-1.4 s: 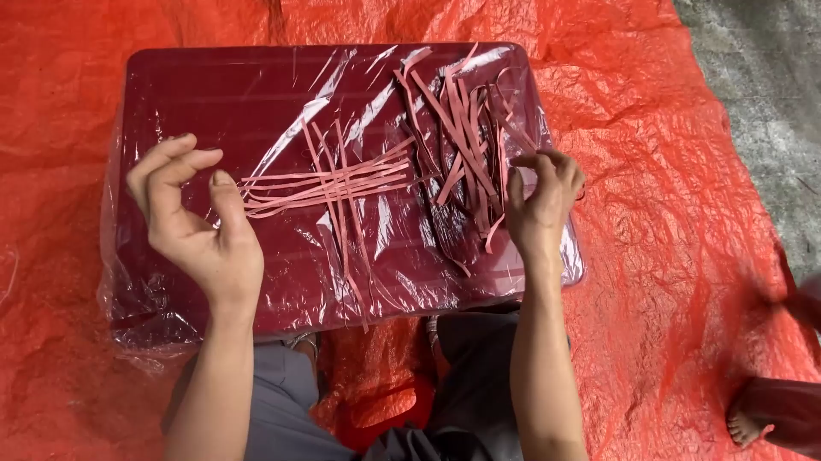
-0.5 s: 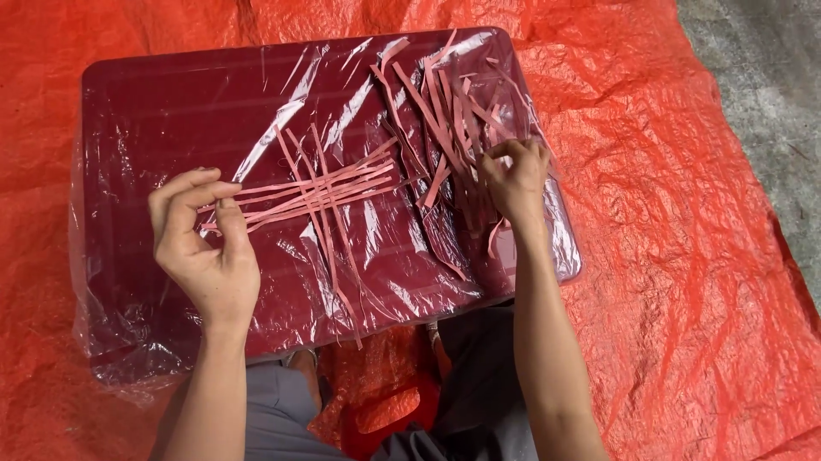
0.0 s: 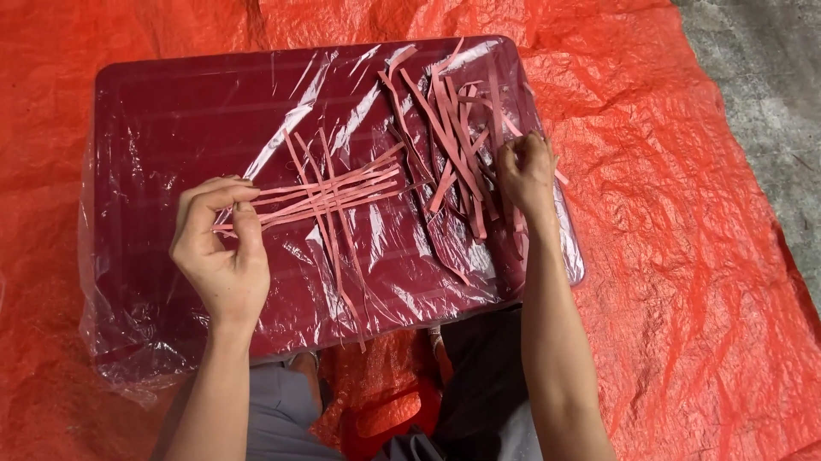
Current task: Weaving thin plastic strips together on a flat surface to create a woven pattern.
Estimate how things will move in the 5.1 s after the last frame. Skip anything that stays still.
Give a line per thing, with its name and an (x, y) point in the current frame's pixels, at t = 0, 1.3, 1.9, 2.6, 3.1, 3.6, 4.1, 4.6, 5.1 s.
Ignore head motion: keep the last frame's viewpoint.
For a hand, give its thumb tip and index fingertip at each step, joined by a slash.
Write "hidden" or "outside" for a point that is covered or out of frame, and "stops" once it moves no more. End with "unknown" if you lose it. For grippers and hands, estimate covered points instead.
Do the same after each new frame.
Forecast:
pink plastic strip: (500, 151) (396, 179) (346, 266) (355, 244) (361, 241) (394, 296) (380, 318) stops
left hand: (242, 199)/(255, 197) (312, 219)/(318, 198) (337, 256)/(342, 232) (352, 252)/(355, 246) (358, 254)/(365, 249) (387, 290)/(386, 284) (372, 262)/(367, 256) (376, 270)/(379, 266) (377, 265)/(375, 263)
right hand: (504, 152)/(511, 155) (419, 208)/(419, 210) (350, 256)/(350, 241) (358, 249)/(358, 246) (367, 248)/(364, 243) (386, 254)/(378, 247) (380, 279)/(375, 272) (385, 263)/(386, 263) (381, 260)/(384, 260)

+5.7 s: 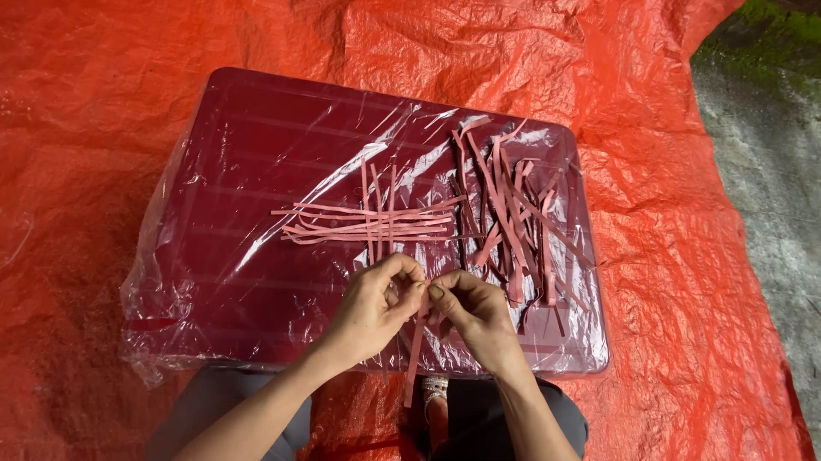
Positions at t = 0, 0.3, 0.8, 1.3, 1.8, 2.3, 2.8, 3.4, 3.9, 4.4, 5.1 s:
pink plastic strip: (417, 341) (425, 340) (441, 308) (416, 303) (453, 351) (533, 284) (587, 285) (514, 273) stops
thin pink plastic strip: hidden hidden hidden hidden hidden hidden hidden (345, 300) (364, 275) (351, 245) (298, 195)
left hand: (419, 295)/(420, 292) (416, 294)/(420, 290) (430, 309)/(439, 304) (406, 290)/(409, 285) (425, 318)/(427, 313) unknown
right hand: (434, 294)/(430, 302) (431, 289)/(428, 297) (446, 281)/(441, 288) (425, 304)/(416, 303) (439, 294)/(436, 306) (566, 243)/(546, 257) (629, 227)/(613, 229) (529, 219)/(543, 207) (402, 325)/(382, 332) (369, 316)/(349, 321) (406, 264)/(411, 227)

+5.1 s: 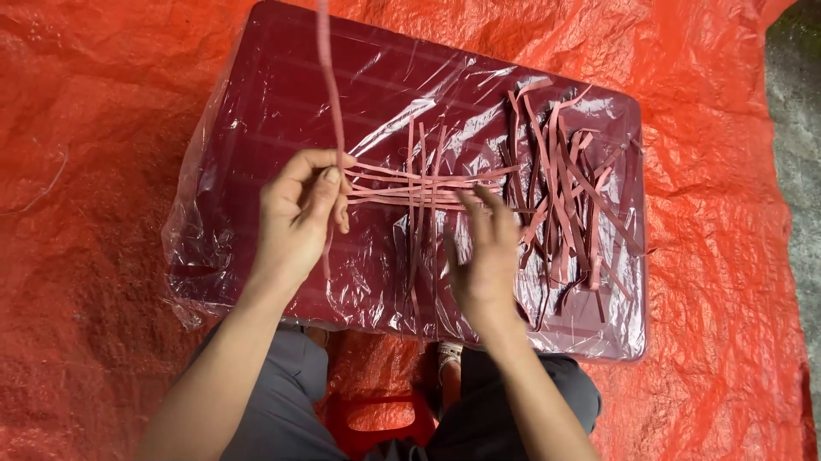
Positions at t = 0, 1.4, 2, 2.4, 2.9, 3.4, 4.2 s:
thin pink plastic strip: (340, 147) (419, 148) (403, 142) (406, 127) (407, 159) (397, 144) (388, 169)
left hand: (332, 174)/(351, 165) (412, 155)/(422, 158) (396, 146)/(404, 146) (400, 136)/(410, 138) (402, 156)/(410, 159) (406, 143)/(409, 139) (399, 166)/(413, 165)
right hand: (444, 232)/(454, 192) (386, 235)/(418, 189) stops

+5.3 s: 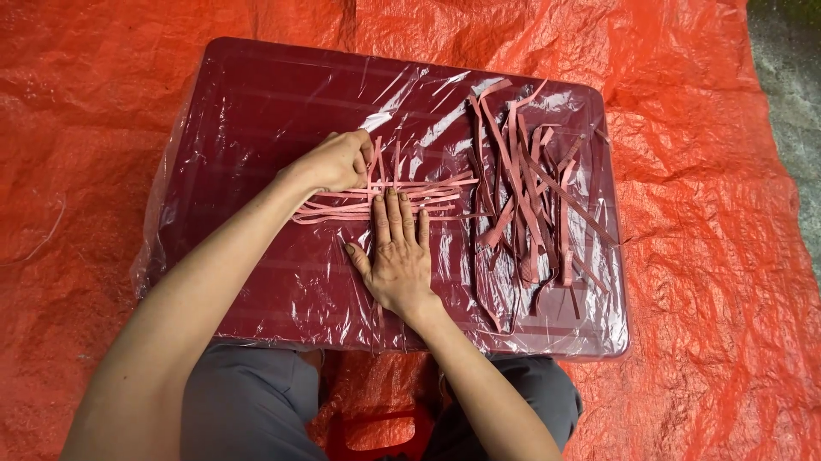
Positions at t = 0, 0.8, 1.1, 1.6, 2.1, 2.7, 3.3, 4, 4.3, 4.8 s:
left hand: (361, 183)/(368, 164) (373, 198)/(373, 193) (374, 203)/(385, 192) (367, 203)/(386, 184) (359, 216)/(359, 183) (369, 221)/(367, 186) (368, 221)/(367, 186) (370, 223)/(369, 185) (369, 223)/(369, 184) (397, 215)/(395, 175)
right hand: (347, 245)/(379, 197) (350, 247)/(379, 199) (353, 247)/(380, 201) (351, 246)/(381, 197) (392, 222)/(408, 180) (391, 227)/(399, 190) (391, 227)/(397, 188) (372, 237)/(373, 195) (373, 240)/(376, 195) (370, 244)/(375, 205)

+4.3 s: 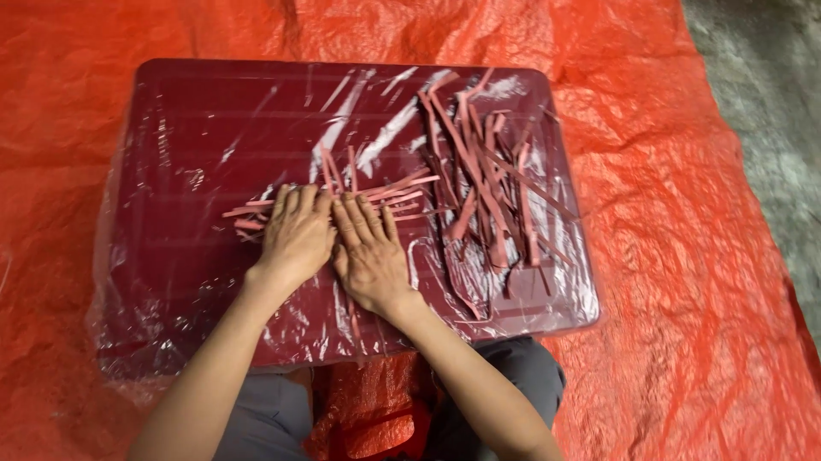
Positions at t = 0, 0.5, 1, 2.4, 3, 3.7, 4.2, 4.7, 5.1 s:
pink plastic strip: (489, 237) (489, 237) (483, 225) (316, 156) (262, 114) (316, 158) (318, 158) (314, 172) (318, 178)
left hand: (332, 233)/(326, 194) (358, 221)/(350, 182) (489, 186)/(481, 185) (311, 173)/(319, 169) (261, 151)/(284, 125) (335, 169)/(326, 154) (323, 158)/(326, 148) (320, 174)/(330, 168) (325, 176)/(336, 174)
right hand: (337, 251)/(333, 204) (335, 254)/(335, 214) (323, 272)/(341, 229) (340, 252)/(332, 206) stops

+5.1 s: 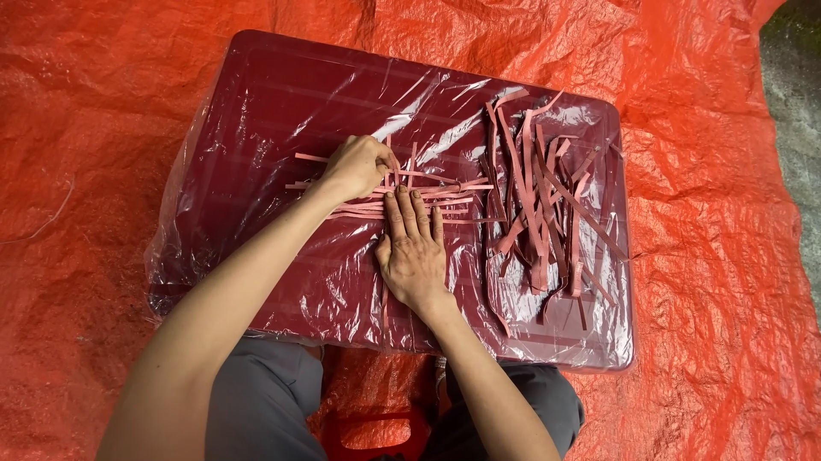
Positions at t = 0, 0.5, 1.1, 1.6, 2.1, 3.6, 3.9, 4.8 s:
left hand: (383, 168)/(394, 168) (381, 180)/(393, 179) (384, 184)/(391, 181) (379, 193)/(391, 190) (385, 200)/(393, 189) (391, 210)/(391, 189) (390, 213)/(392, 189) (384, 212)/(395, 189)
right hand: (385, 242)/(388, 197) (385, 242)/(388, 196) (384, 242)/(389, 197) (385, 242)/(390, 198) (385, 244)/(394, 197) (395, 252)/(403, 195) stops

